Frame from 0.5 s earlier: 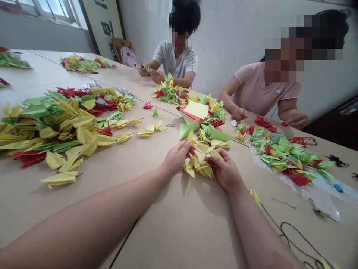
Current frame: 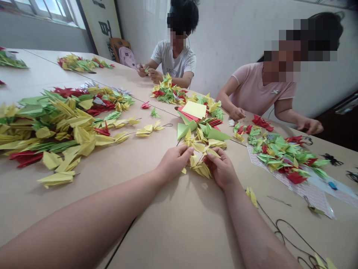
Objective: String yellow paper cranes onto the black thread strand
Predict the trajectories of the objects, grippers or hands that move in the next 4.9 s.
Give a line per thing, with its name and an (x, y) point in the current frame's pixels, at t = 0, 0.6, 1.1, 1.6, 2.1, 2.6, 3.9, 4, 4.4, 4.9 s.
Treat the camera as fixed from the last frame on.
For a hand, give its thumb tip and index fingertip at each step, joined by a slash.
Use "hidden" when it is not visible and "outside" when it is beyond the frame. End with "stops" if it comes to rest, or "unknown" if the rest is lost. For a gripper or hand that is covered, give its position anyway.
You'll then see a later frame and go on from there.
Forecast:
strand of yellow paper cranes on black thread: (199, 156) (193, 170) (191, 217) (189, 192) (187, 177) (189, 176) (191, 187) (193, 188) (186, 176) (185, 172)
left hand: (194, 148)/(193, 157) (189, 198)/(189, 177) (182, 205)/(194, 192) (179, 168)/(183, 164) (172, 158)/(177, 151) (177, 157)/(178, 153) (188, 172)/(184, 159) (194, 197)/(195, 174) (183, 180)/(183, 176) (183, 171)/(186, 162)
right hand: (207, 153)/(210, 156) (200, 164)/(204, 169) (224, 220)/(223, 227) (217, 191)/(219, 199) (220, 196)/(219, 202) (217, 204)/(211, 221) (200, 180)/(211, 193) (204, 180)/(216, 198) (205, 187)/(218, 201) (203, 203)/(212, 199)

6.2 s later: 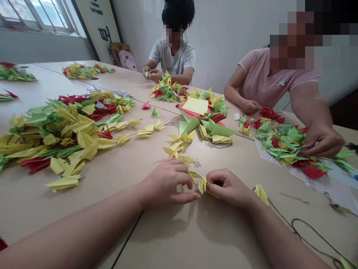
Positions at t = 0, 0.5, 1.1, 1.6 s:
left hand: (200, 198)/(190, 192) (201, 207)/(194, 195) (195, 191)/(189, 195) (195, 194)/(187, 197)
right hand: (207, 186)/(219, 192) (200, 191)/(214, 198) (199, 189)/(212, 197) (198, 192)/(201, 199)

